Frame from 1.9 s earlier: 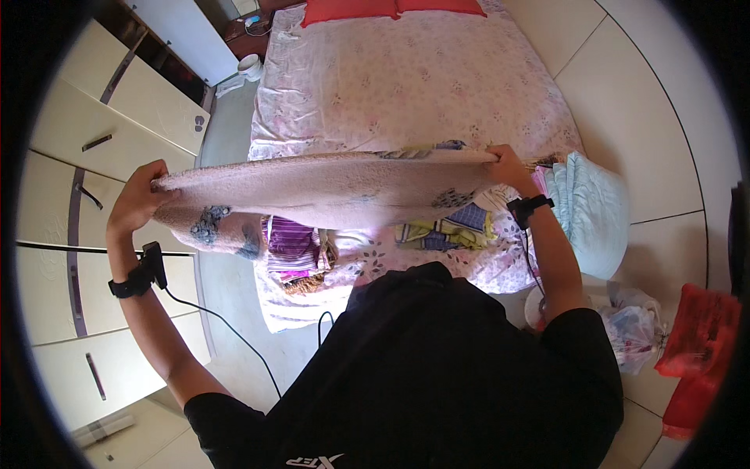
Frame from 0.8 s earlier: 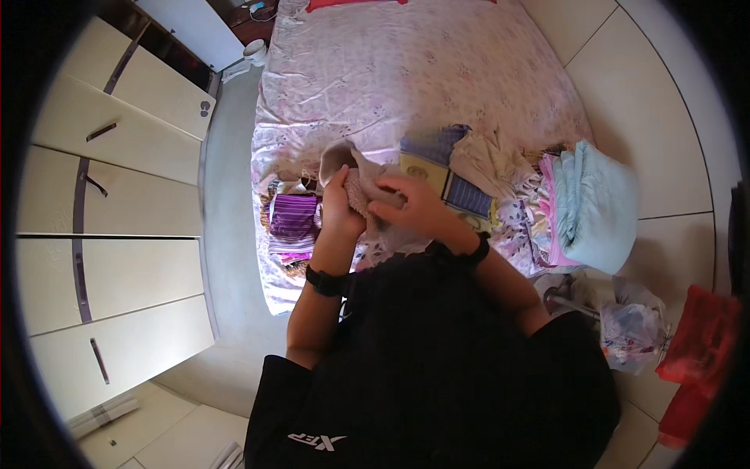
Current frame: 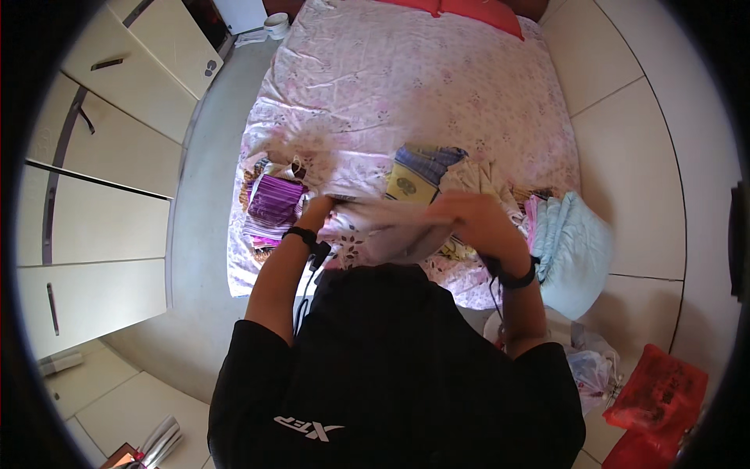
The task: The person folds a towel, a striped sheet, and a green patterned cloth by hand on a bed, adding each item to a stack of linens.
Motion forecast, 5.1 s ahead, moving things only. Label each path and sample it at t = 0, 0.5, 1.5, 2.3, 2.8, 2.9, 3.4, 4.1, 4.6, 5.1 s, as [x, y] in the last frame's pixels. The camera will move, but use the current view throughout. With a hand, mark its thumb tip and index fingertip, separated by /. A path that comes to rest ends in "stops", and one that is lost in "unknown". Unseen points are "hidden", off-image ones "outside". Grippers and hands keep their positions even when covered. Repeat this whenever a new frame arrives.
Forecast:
pink towel with paw prints: [393, 225] [432, 154] [395, 228] [392, 218] [400, 207] [398, 200] [412, 228] [281, 199] [290, 197] [284, 208]
left hand: [331, 203]/[330, 205] [351, 123]/[367, 113] [346, 208]/[345, 208] [349, 227]/[335, 234] [386, 225]/[387, 227] [375, 220]/[372, 223] [388, 258]/[384, 220] [259, 217]/[247, 212] [300, 221]/[288, 203] [284, 238]/[273, 220]
right hand: [452, 219]/[431, 214] [537, 189]/[534, 176] [441, 210]/[443, 209] [406, 197]/[407, 182] [409, 200]/[414, 189] [409, 192]/[416, 181] [424, 207]/[442, 183] [330, 196]/[335, 174] [421, 291]/[427, 294] [457, 244]/[470, 228]

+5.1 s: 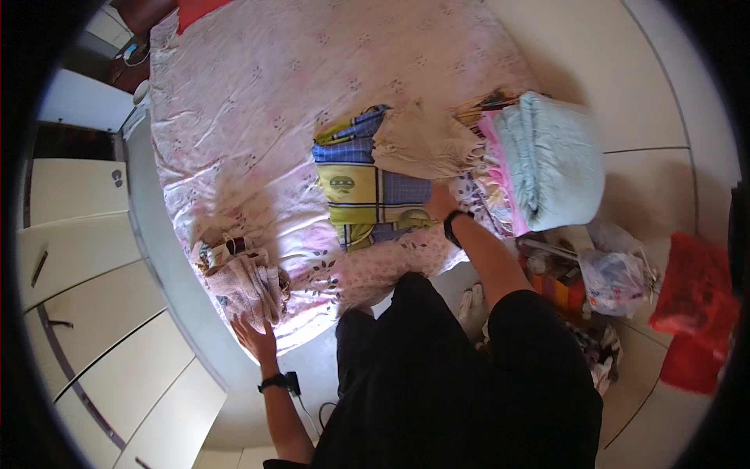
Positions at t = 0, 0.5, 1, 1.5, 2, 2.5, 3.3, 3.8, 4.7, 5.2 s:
cream pastel-striped sheet: [424, 143] [422, 142] [402, 225] [468, 321] [307, 311] [237, 349] [376, 250] [368, 247] [349, 315] [353, 281]
left hand: [264, 316]/[243, 309] [336, 374]/[333, 373] [369, 265]/[343, 233] [410, 255]/[412, 224] [326, 237]/[321, 196] [215, 312]/[206, 272] [324, 285]/[313, 297] [303, 241]/[304, 247] [312, 244]/[321, 244] [294, 239]/[304, 239]
right hand: [425, 202]/[429, 177] [385, 183]/[394, 185] [455, 267]/[446, 245] [487, 398]/[486, 377] [463, 314]/[516, 251] [434, 230]/[458, 151] [447, 197]/[453, 186] [386, 249]/[381, 226] [336, 285]/[349, 258] [372, 222]/[376, 225]

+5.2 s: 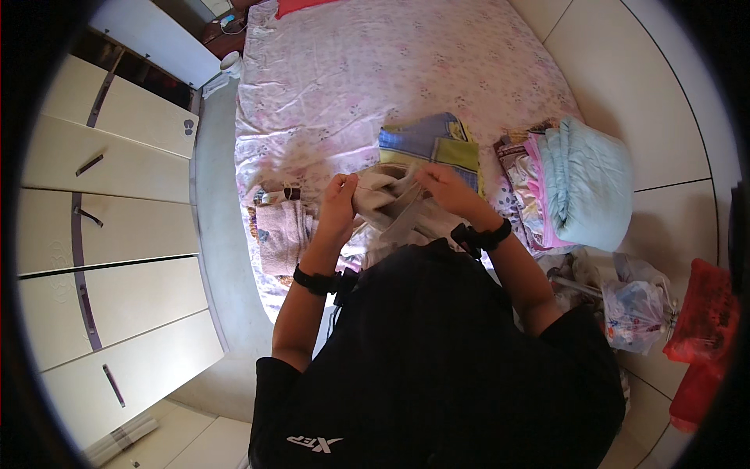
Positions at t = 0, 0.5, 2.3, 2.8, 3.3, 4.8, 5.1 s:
cream pastel-striped sheet: [393, 209] [389, 174] [408, 188] [397, 199] hidden [376, 92] [350, 128]
left hand: [353, 173]/[360, 176] [176, 178]/[178, 177] [274, 266]/[266, 270] [201, 119]/[194, 117] [114, 41]/[117, 42] [283, 269]/[272, 271] [300, 310]/[294, 315]
right hand: [418, 174]/[420, 182] [591, 157]/[592, 148] [567, 195]/[574, 191] [523, 58]/[530, 52] unknown

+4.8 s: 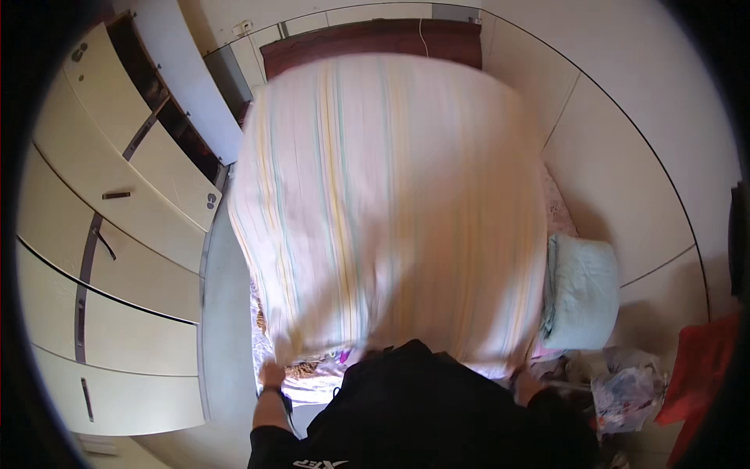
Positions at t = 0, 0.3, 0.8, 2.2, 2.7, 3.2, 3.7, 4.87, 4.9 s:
cream pastel-striped sheet: [387, 211] [360, 242] [354, 239] [357, 245] [356, 245] [361, 238] [351, 243] [364, 248] [364, 248]
left hand: [284, 362]/[273, 362] [296, 401]/[289, 405] [255, 322]/[253, 310] [387, 287]/[388, 289] [380, 309]/[373, 299] [390, 328]/[387, 318] [385, 303]/[388, 298] [372, 336]/[364, 322] [367, 334]/[360, 320]
right hand: [515, 365]/[519, 361] [484, 403]/[488, 401] [535, 243]/[535, 231] [388, 310]/[394, 300] [391, 303]/[391, 295] [390, 303]/[395, 293] [380, 301]/[385, 290] [394, 378]/[393, 373] [393, 380]/[393, 376]

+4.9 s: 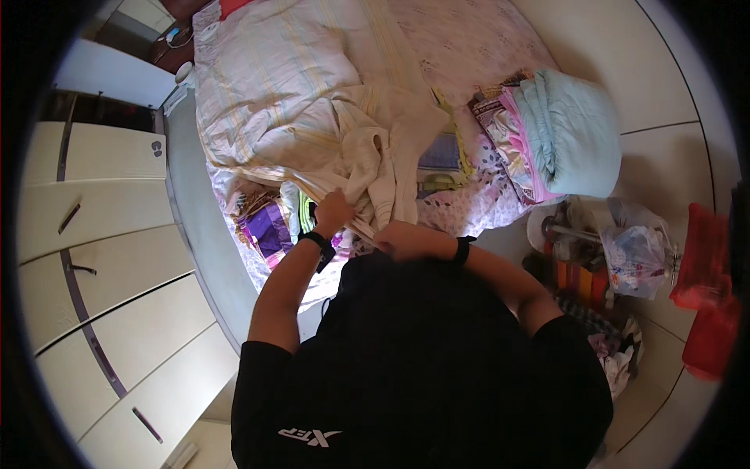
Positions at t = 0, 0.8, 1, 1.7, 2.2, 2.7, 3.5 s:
cream pastel-striped sheet: [320, 111] [341, 108] [332, 99] [352, 114] [362, 117] [377, 131] [343, 86]
left hand: [352, 205]/[341, 192] [373, 157]/[370, 151] [354, 132]/[352, 129] [345, 195]/[343, 185] [323, 159]/[314, 162] [281, 103]/[276, 110] [244, 136]/[239, 136]
right hand: [393, 252]/[392, 247] [473, 265]/[466, 258] [508, 236]/[499, 215] [500, 263]/[496, 259] [500, 256]/[502, 255] [504, 249]/[506, 245] [488, 216]/[487, 203]

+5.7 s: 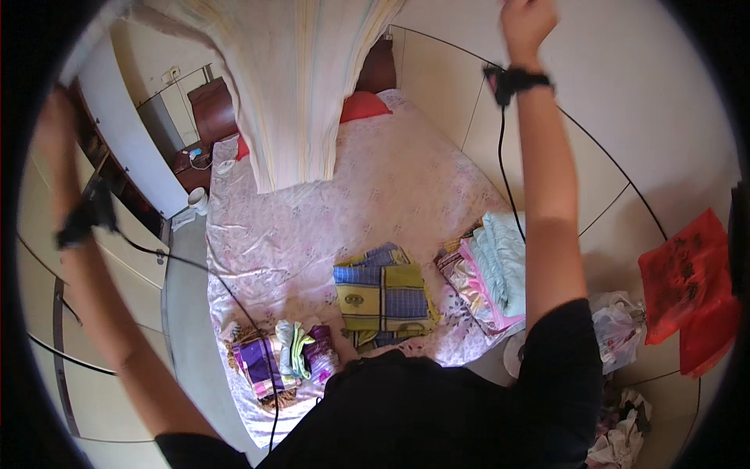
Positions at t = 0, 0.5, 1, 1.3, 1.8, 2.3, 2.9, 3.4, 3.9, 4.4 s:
cream pastel-striped sheet: [293, 70] [339, 259] [312, 147] [289, 117] [346, 225] [331, 292] [323, 268] [316, 263] [300, 248] [294, 237]
left hand: [73, 119]/[74, 117] [310, 417]/[307, 419] [175, 90]/[172, 77] unknown
right hand: outside [450, 370]/[455, 371] [483, 49]/[478, 48] unknown

